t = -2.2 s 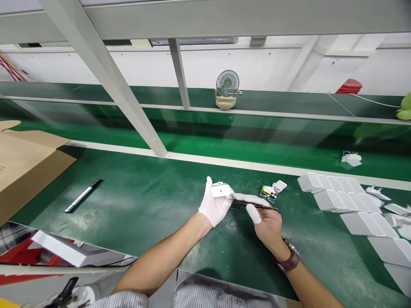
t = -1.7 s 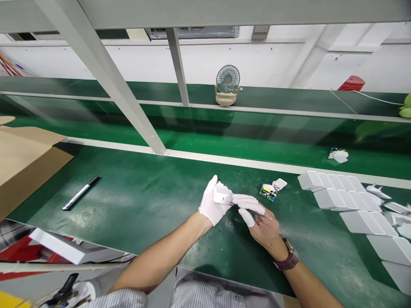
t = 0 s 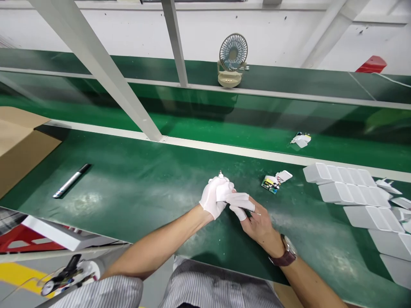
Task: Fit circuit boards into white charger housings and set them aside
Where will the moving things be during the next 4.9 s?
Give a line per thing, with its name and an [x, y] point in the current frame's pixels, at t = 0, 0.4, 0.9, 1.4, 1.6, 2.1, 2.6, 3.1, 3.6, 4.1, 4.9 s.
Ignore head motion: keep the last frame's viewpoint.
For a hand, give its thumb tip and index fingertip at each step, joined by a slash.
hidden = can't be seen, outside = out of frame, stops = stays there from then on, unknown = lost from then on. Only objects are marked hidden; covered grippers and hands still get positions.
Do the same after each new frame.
white charger with plug cap: [223, 190] [218, 185] [230, 193] [237, 186] [239, 183] [253, 181] [241, 137] [233, 110] stops
black tweezers: [250, 210] [249, 211] [264, 194] [251, 195] [250, 194] [246, 194] [240, 199] [228, 190] [217, 181] [205, 173] [130, 161]
circuit board with wired plug cap: [301, 139] [301, 139] [301, 139] [301, 139] [301, 139] [301, 139] [301, 139] [246, 120] [250, 170] stops
left hand: [227, 180]/[224, 182] [228, 180]/[224, 183] [217, 167]/[228, 172] [210, 164]/[218, 171] [210, 164]/[217, 170] [217, 162]/[221, 166] unknown
right hand: [235, 210]/[228, 205] [234, 208]/[228, 203] [257, 193]/[252, 188] [246, 197]/[241, 190] [245, 197]/[240, 190] [239, 197]/[235, 191] [233, 202]/[228, 195] [223, 212]/[214, 202] [225, 207]/[217, 198] [243, 198]/[240, 183] [243, 201]/[240, 190]

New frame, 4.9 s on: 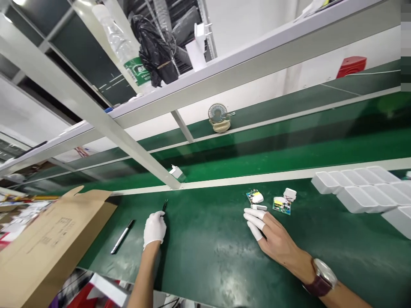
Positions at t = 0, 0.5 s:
left hand: [163, 217]/[168, 214] [157, 220]/[159, 216]

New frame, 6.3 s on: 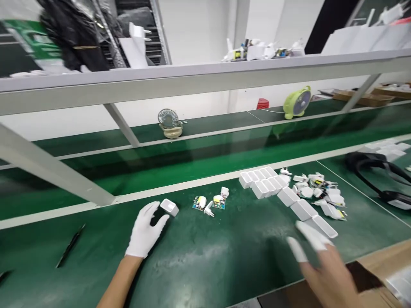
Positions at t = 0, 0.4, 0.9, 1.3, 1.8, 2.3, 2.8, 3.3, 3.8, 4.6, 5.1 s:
circuit board with wired plug cap: [200, 203] [200, 206] [194, 212] [192, 210] [195, 203] [185, 215] [184, 219] stops
white charger housing: [170, 207] [169, 211] [170, 213] [174, 215] [180, 216] [179, 219] [181, 221] stops
left hand: [166, 215]/[161, 203] [169, 227]/[163, 206] [172, 227]/[164, 204] [173, 221]/[161, 200] [188, 230]/[185, 211] [182, 219]/[181, 219] [184, 222]/[181, 222] [185, 224]/[182, 223] [184, 224]/[181, 223] [186, 219]/[182, 221] [187, 220]/[182, 223]
right hand: [282, 245]/[283, 223] [204, 216]/[203, 208] [200, 218]/[197, 214] [199, 217]/[194, 208] [201, 208]/[197, 194] [196, 222]/[185, 210] [195, 224]/[185, 211] [193, 226]/[184, 214] stops

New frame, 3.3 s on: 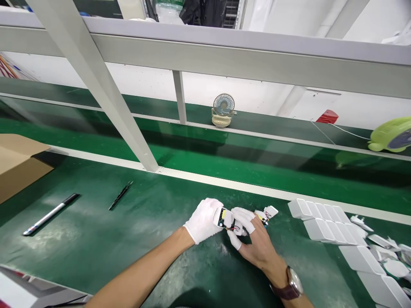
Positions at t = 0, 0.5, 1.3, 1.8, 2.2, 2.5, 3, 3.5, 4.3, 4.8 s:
circuit board with wired plug cap: [226, 218] [227, 218] [226, 217] [226, 217] [226, 219] [226, 222] [221, 206] [218, 205] hidden hidden
white charger housing: [218, 216] [220, 217] [218, 216] [218, 216] [219, 218] [222, 218] [209, 205] [205, 200] [220, 213] [219, 218]
left hand: [223, 220]/[220, 218] [222, 220]/[220, 218] [225, 216]/[221, 217] [225, 217]/[220, 218] [223, 219]/[220, 219] [226, 224]/[222, 222] [222, 210]/[221, 202] [218, 203]/[216, 196] [209, 199]/[213, 192] [213, 204]/[216, 195]
right hand: [235, 230]/[233, 215] [236, 230]/[234, 215] [236, 229]/[233, 215] [234, 230]/[233, 214] [234, 231]/[232, 216] [228, 233]/[230, 215] [231, 224]/[226, 213] [231, 226]/[225, 212] [229, 228]/[223, 218] [225, 229]/[219, 217]

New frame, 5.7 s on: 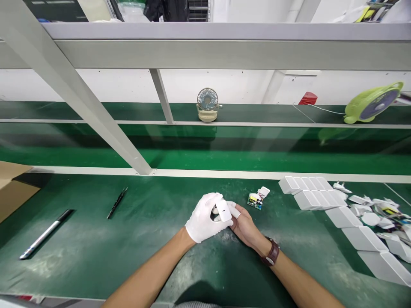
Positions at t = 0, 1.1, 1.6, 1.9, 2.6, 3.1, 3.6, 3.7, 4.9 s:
circuit board with wired plug cap: [256, 200] [256, 200] [256, 200] [256, 200] [256, 200] [256, 200] [249, 196] [249, 197] [233, 207]
white charger housing: [223, 210] [226, 164] [55, 147] stops
white charger housing: [302, 200] [302, 200] [302, 200] [302, 200] [315, 206] [248, 201] [217, 193] [219, 194] [221, 208]
left hand: [228, 220]/[223, 195] [202, 164]/[196, 163] [222, 177]/[215, 171] [230, 190]/[224, 183] [228, 197]/[224, 189] [236, 210]/[233, 191] [226, 201]/[222, 182] [227, 205]/[222, 181] [226, 213]/[226, 193]

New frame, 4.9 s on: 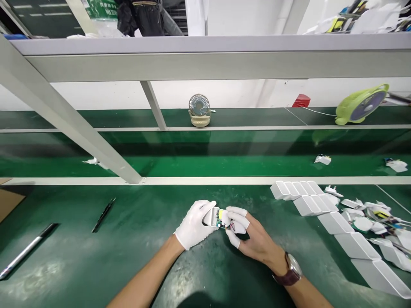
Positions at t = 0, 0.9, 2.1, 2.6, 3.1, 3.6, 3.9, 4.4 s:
left hand: [215, 224]/[215, 203] [217, 227]/[217, 207] [212, 213]/[209, 197] [205, 212]/[204, 194] [191, 216]/[193, 194] [205, 212]/[200, 197] [203, 211]/[200, 198] [217, 231]/[214, 210]
right hand: [233, 230]/[228, 214] [230, 232]/[224, 215] [222, 221]/[215, 211] [217, 232]/[211, 221] [219, 225]/[211, 217] [215, 227]/[209, 218] [215, 226]/[209, 217] [220, 215]/[214, 216]

